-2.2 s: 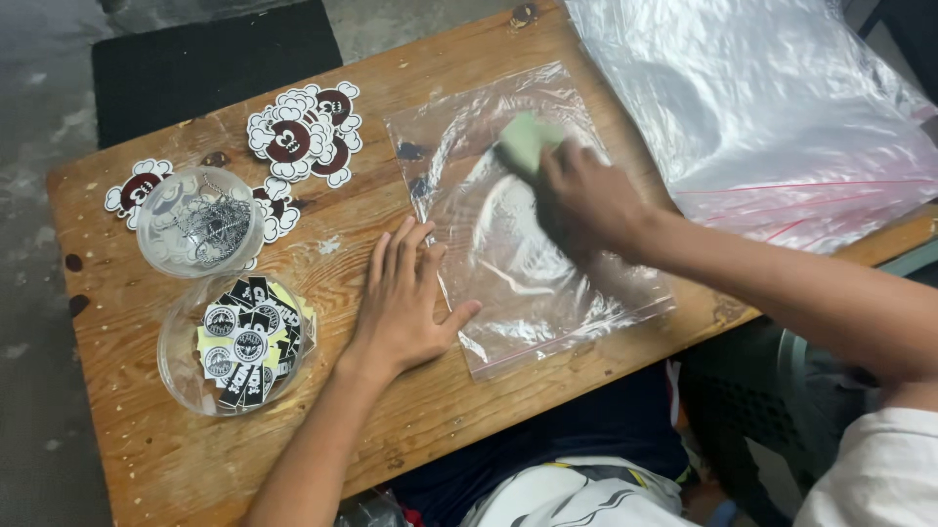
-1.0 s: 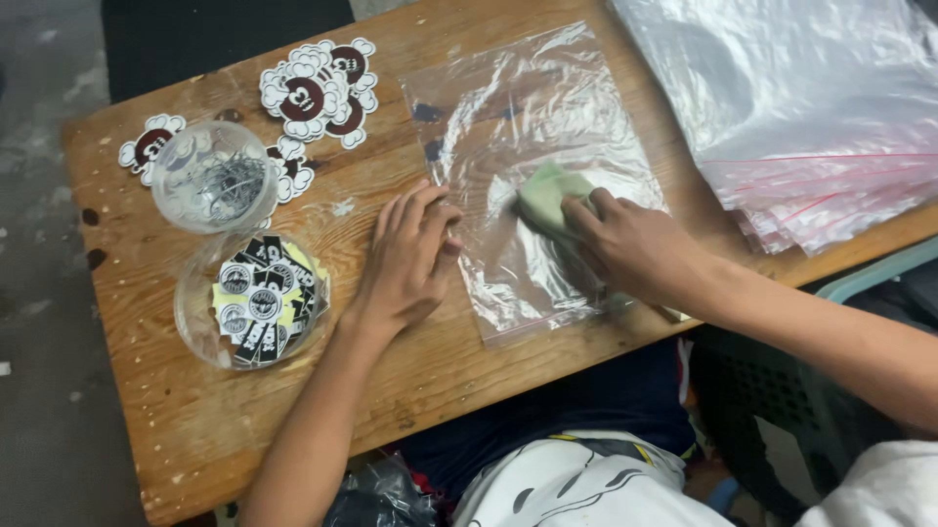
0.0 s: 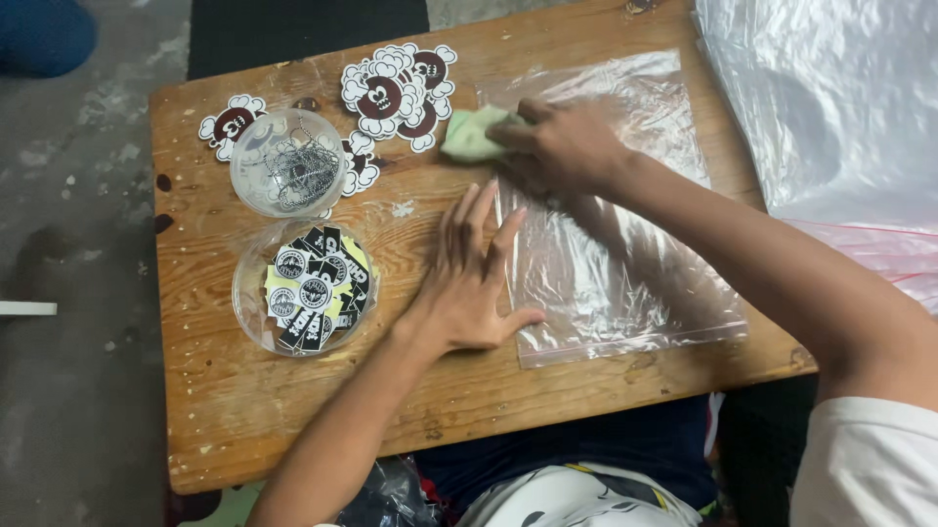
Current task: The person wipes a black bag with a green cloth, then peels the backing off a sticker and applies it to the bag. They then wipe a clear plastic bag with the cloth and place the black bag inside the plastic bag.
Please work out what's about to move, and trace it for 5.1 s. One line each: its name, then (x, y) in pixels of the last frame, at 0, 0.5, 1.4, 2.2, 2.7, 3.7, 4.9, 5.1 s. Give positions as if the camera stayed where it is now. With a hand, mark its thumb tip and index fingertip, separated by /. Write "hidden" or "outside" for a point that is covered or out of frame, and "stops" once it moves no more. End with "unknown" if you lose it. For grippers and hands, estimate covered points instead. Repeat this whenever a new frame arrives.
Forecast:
green cloth: (481, 135) (618, 29) (616, 285) (505, 263) (478, 82) (661, 215) (500, 228) (486, 111)
left hand: (545, 326)/(516, 210) (544, 317)/(531, 221) (532, 274)/(536, 233) (541, 314)/(508, 200) (538, 326)/(525, 216) (549, 323)/(536, 236) (544, 320)/(517, 204) (540, 321)/(521, 209)
right hand: (497, 157)/(486, 135) (608, 52)/(633, 46) (657, 320)/(627, 286) (528, 286)/(513, 273) (495, 103)/(486, 85) (702, 281)/(677, 221) (515, 257)/(502, 230) (499, 145)/(495, 114)

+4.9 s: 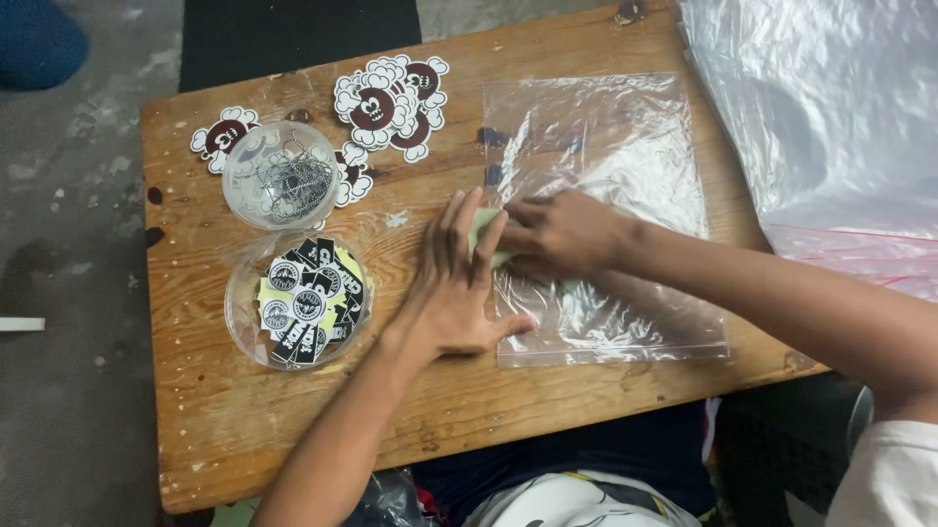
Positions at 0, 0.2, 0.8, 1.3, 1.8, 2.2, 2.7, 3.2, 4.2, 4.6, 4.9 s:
green cloth: (492, 237) (477, 121) (543, 212) (660, 51) (660, 271) (550, 278) (495, 274) (521, 56) (784, 299) (903, 199) (889, 188)
clear plastic zip bag: (601, 220) (601, 220) (601, 220) (601, 220) (601, 220) (601, 220) (601, 220) (601, 220) (606, 246) (621, 207) (577, 234)
left hand: (538, 329)/(509, 214) (535, 330)/(514, 219) (537, 328)/(524, 238) (537, 328)/(531, 233) (540, 331)/(529, 239) (522, 301)/(529, 240) (532, 342)/(523, 217) (526, 343)/(529, 232) (554, 308)/(565, 291) (528, 182)/(536, 175) (497, 165)/(512, 184)
right hand: (508, 266)/(495, 240) (490, 155)/(486, 124) (562, 257)/(555, 215) (668, 96)/(674, 86) (684, 320)/(673, 278) (575, 328)/(564, 292) (515, 305)/(498, 277) (530, 86)/(540, 70) (799, 302)/(752, 268) (906, 176)/(922, 198) (898, 171)/(891, 181)

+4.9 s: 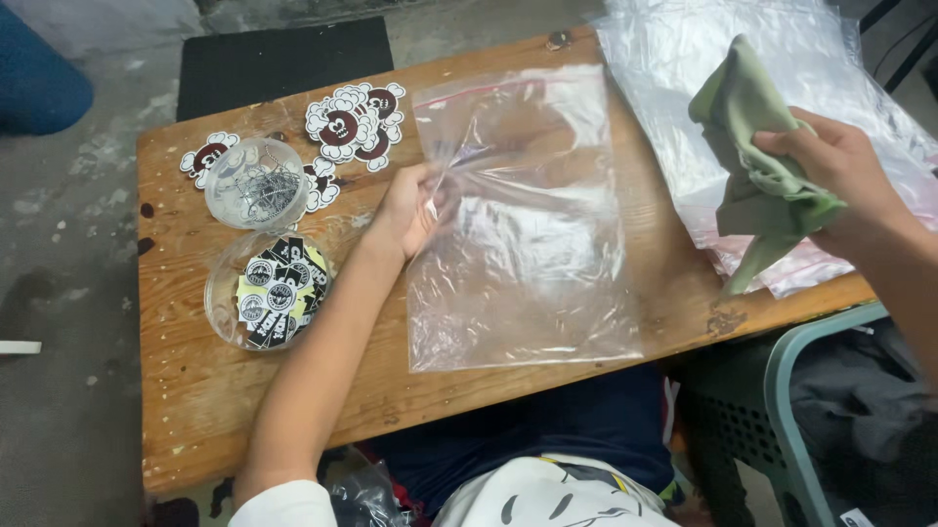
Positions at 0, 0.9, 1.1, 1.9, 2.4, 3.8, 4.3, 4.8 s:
green cloth: (756, 158) (556, 260) (462, 256) (426, 208) (441, 209) (540, 257) (458, 302) (496, 183)
left hand: (444, 164)/(457, 179) (460, 214)/(456, 177) (436, 233)/(450, 193) (477, 331)/(470, 225) (480, 331)/(484, 258) (468, 296)/(481, 261) (467, 339)/(464, 243) (449, 289)/(445, 221)
right hand: (759, 143)/(758, 153) (567, 265)/(537, 236) (496, 282)/(466, 257) (476, 254)/(439, 216) (469, 251)/(450, 212) (568, 302)/(548, 257) (494, 331)/(461, 308) (530, 230)/(495, 189)

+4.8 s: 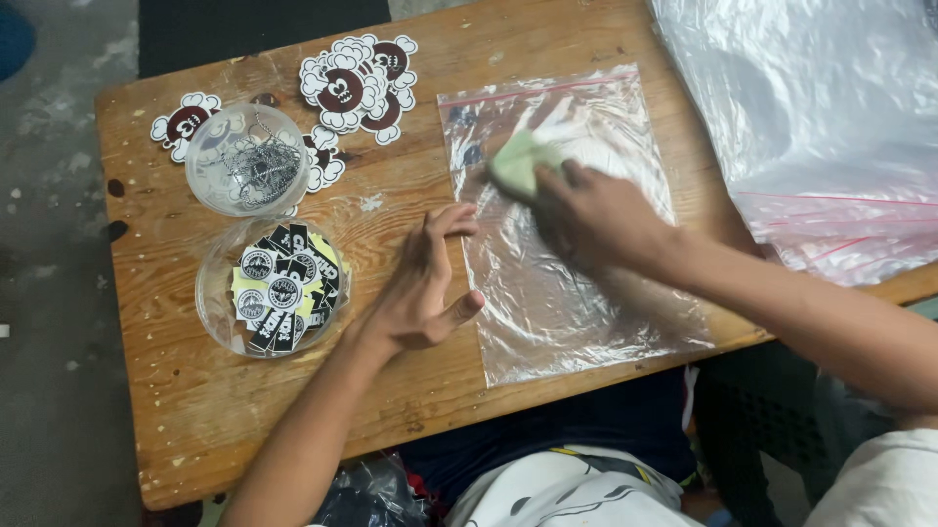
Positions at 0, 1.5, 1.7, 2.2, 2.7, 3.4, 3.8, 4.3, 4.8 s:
green cloth: (525, 165) (583, 159) (610, 68) (438, 117) (620, 223) (470, 345) (489, 173) (878, 96) (872, 114)
clear plastic zip bag: (569, 222) (569, 222) (569, 222) (569, 222) (569, 222) (569, 222) (569, 222) (569, 222) (569, 179)
left hand: (485, 300)/(474, 214) (517, 331)/(511, 251) (515, 329)/(512, 251) (508, 325)/(507, 253) (508, 320)/(510, 252) (464, 285)/(482, 221) (504, 309)/(489, 212) (524, 300)/(540, 282) (471, 146)/(494, 149)
right hand: (561, 219)/(524, 172) (627, 213)/(589, 164) (626, 124)/(621, 77) (476, 155)/(457, 123) (657, 279)/(629, 225) (476, 380)/(456, 357) (523, 209)/(513, 180) (895, 99)/outside (828, 244)/(690, 196)

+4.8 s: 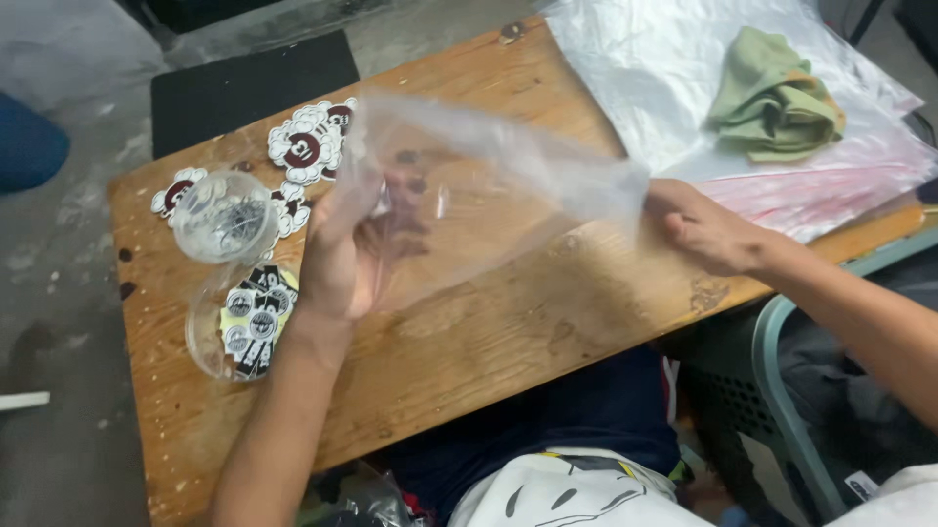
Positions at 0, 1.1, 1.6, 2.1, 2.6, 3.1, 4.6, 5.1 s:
clear plastic zip bag: (491, 193) (481, 196) (484, 197) (505, 199) (506, 178) stops
black bag with skull tag: hidden hidden hidden hidden outside outside (509, 278) (512, 286)
left hand: (373, 175)/(398, 175) (486, 305)/(477, 307) (457, 339)/(454, 297) (434, 325)/(417, 285) (562, 357)/(527, 318) outside (470, 235)/(457, 244) (499, 228)/(496, 237)
right hand: (660, 211)/(579, 191) (541, 301)/(536, 274) (593, 260)/(592, 252) (624, 302)/(613, 269) outside outside (559, 253)/(556, 228) (518, 282)/(505, 213)

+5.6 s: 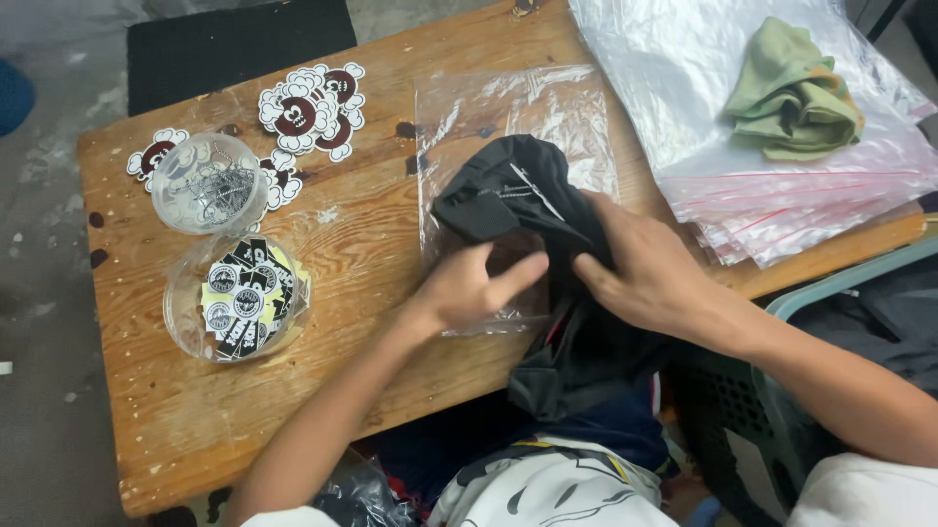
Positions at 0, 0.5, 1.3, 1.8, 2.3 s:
clear plastic zip bag: (510, 154) (491, 133) (520, 129) (497, 124) (478, 131)
black bag with skull tag: (564, 271) (629, 238) (631, 345) (596, 292) (533, 255)
left hand: (567, 247)/(539, 255) (531, 248)/(529, 193) (495, 220)/(493, 232) (523, 212)/(523, 218) (519, 290)/(485, 236)
right hand: (574, 259)/(575, 196) (656, 222)/(642, 169) (649, 321)/(619, 273) (592, 267)/(607, 216) (593, 219)/(633, 142)

